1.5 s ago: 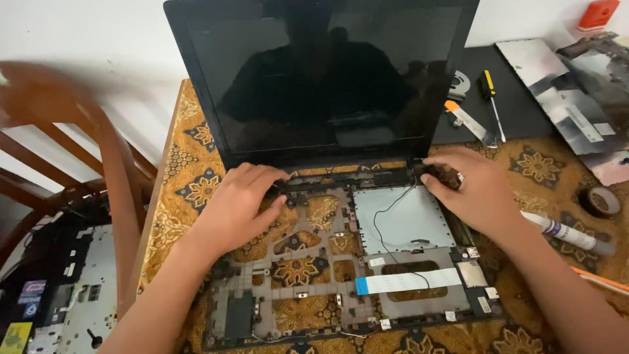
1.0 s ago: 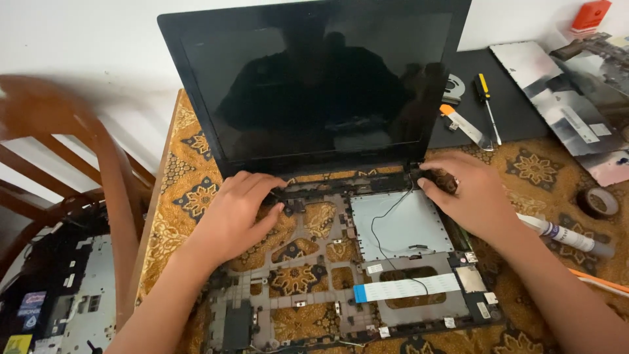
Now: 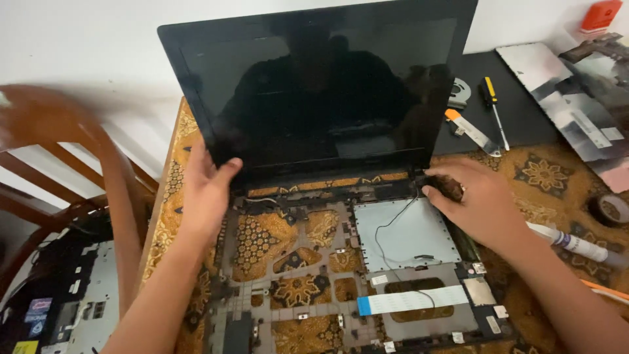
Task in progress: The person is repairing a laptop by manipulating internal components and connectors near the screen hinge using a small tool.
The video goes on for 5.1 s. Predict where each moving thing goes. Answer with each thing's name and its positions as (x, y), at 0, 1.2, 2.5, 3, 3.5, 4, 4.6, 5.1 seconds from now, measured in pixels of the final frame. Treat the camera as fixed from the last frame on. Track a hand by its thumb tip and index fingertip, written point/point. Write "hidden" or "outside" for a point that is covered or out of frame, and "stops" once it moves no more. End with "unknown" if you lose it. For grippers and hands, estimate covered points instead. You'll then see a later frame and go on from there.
black laptop screen: (319, 90) (314, 98) (317, 102) stops
small green screwdriver: hidden (508, 197) (467, 148) (451, 150) (451, 149) (448, 151) (448, 157) (445, 152)
left hand: (241, 159)/(231, 127) (231, 160)/(223, 125) (221, 156)/(212, 119) (222, 154)/(210, 129) (212, 154)/(209, 132) (212, 152)/(205, 125) (209, 155)/(199, 129) (209, 154)/(202, 134)
right hand: (428, 191)/(427, 173) (516, 219)/(507, 208) (467, 158)/(478, 123) (454, 158)/(466, 126) (453, 158)/(468, 125) (440, 169)/(455, 120) (434, 173)/(442, 134) (442, 168)/(441, 115)

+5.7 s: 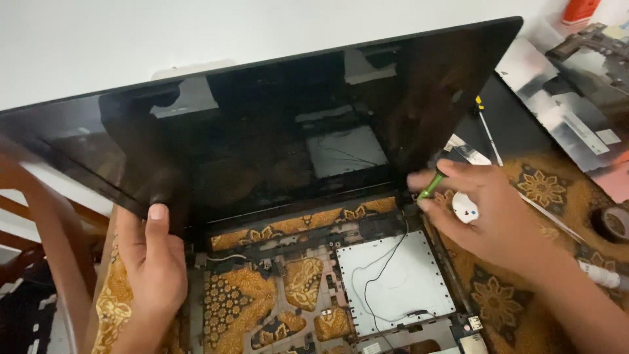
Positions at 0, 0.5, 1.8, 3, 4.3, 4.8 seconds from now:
small green screwdriver: (432, 184) (439, 188) (443, 187) (478, 161) (438, 178) (432, 186)
right hand: (422, 205)/(409, 185) (417, 204)/(429, 211) (423, 203)/(428, 204) (454, 174)/(461, 175) (429, 202)/(462, 149) (430, 205)/(442, 157)

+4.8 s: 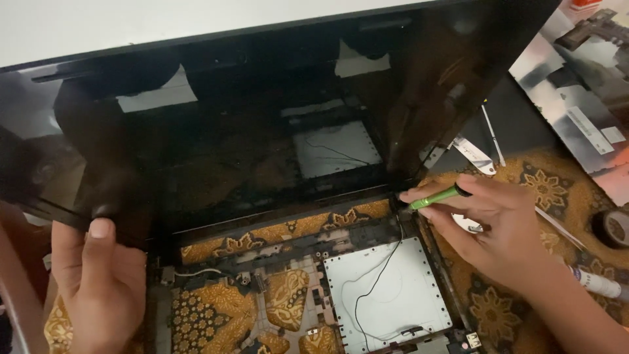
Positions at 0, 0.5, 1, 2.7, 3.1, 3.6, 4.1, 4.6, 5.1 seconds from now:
black laptop screen: (263, 123) (262, 123) (262, 122) (245, 127) (238, 123) (232, 123) (247, 130) (252, 129) (261, 112)
small green screwdriver: (435, 198) (435, 197) (433, 191) (559, 163) (533, 180) (514, 206) (486, 213) (510, 200) (442, 242)
left hand: (102, 226)/(75, 183) (103, 226)/(80, 186) (105, 225)/(80, 185) (118, 228)/(104, 226) (108, 232)/(110, 234) (92, 222)/(88, 239) (94, 226)/(81, 255) (100, 226)/(84, 258) (124, 226)/(96, 238)
right hand: (430, 217)/(451, 168) (431, 217)/(450, 169) (423, 216)/(434, 150) (556, 193)/(548, 126) (548, 201)/(526, 199) (495, 224)/(498, 228) (485, 223)/(488, 222) (498, 207)/(506, 220) (419, 253)/(417, 243)

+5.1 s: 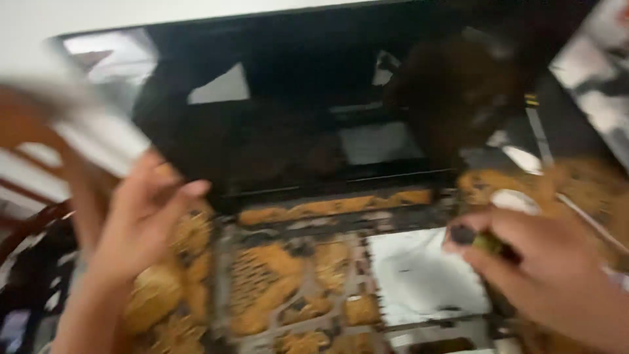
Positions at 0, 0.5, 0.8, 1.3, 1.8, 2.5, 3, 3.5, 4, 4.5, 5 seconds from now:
black laptop screen: (329, 103) (303, 115) (270, 113) (262, 115) (269, 114) (270, 117) (274, 117) stops
small green screwdriver: (486, 243) (270, 227) (249, 233) (247, 243) (243, 253) (239, 260) (244, 251) (256, 242) (253, 244) (244, 243) (239, 248)
left hand: (202, 187)/(181, 193) (193, 201)/(195, 162) (191, 201)/(187, 155) (192, 202)/(190, 155) (195, 201)/(194, 155) (197, 201)/(193, 157) (199, 221)/(195, 162) (206, 243)/(202, 238) (204, 234)/(205, 233) (203, 229)/(199, 233) (190, 224)/(195, 223)
right hand: (463, 250)/(460, 242) (252, 244)/(254, 222) (253, 244)/(234, 227) (257, 248)/(230, 235) (259, 242)/(226, 235) (244, 240)/(222, 231) (249, 237)/(228, 228) (247, 242)/(247, 218) (237, 237)/(245, 218) (229, 238)/(222, 222) (250, 230)/(232, 234)

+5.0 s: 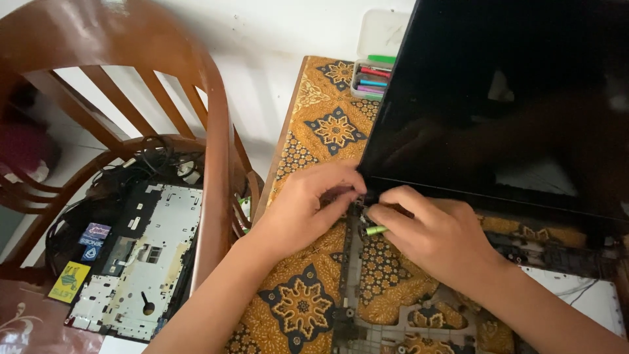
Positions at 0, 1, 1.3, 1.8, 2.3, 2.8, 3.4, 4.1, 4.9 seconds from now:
black laptop screen: (509, 103) (521, 101) (513, 103) (499, 104) (496, 106) (506, 107) (506, 110) (493, 112) (493, 114)
small green screwdriver: (378, 230) (377, 237) (382, 249) (380, 241) (390, 236) (456, 206) (429, 200) (396, 234) (386, 244)
left hand: (349, 194)/(362, 194) (356, 183)/(368, 156) (355, 183)/(368, 154) (357, 182)/(366, 155) (357, 184)/(371, 150) (359, 185)/(375, 149) (358, 185)/(372, 151) stops
right hand: (392, 215)/(376, 214) (386, 234)/(374, 220) (400, 227)/(375, 219) (393, 231)/(375, 221) (391, 233)/(375, 217) (437, 199)/(401, 201) (417, 218)/(408, 221) (404, 239)/(387, 221) (418, 234)/(389, 226)

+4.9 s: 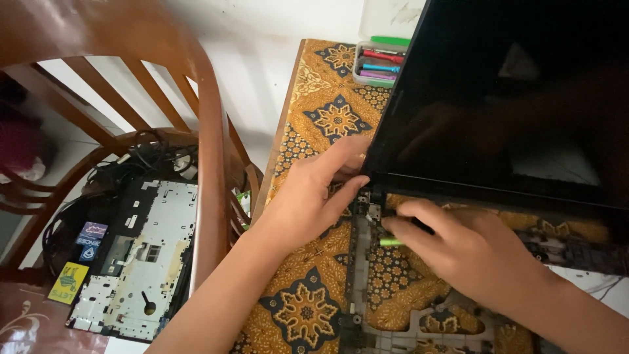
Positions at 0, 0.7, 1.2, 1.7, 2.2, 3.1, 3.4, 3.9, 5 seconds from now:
small green screwdriver: (393, 242) (431, 211) (446, 221) (418, 259) (409, 265) (405, 269) (407, 275) (478, 292) (408, 270)
right hand: (427, 230)/(395, 223) (418, 224)/(416, 223) (431, 221)/(428, 207) (415, 261)/(399, 240) outside/(395, 247) outside/(392, 261) outside/(388, 272) (456, 283)/(440, 244) (419, 262)/(398, 235)

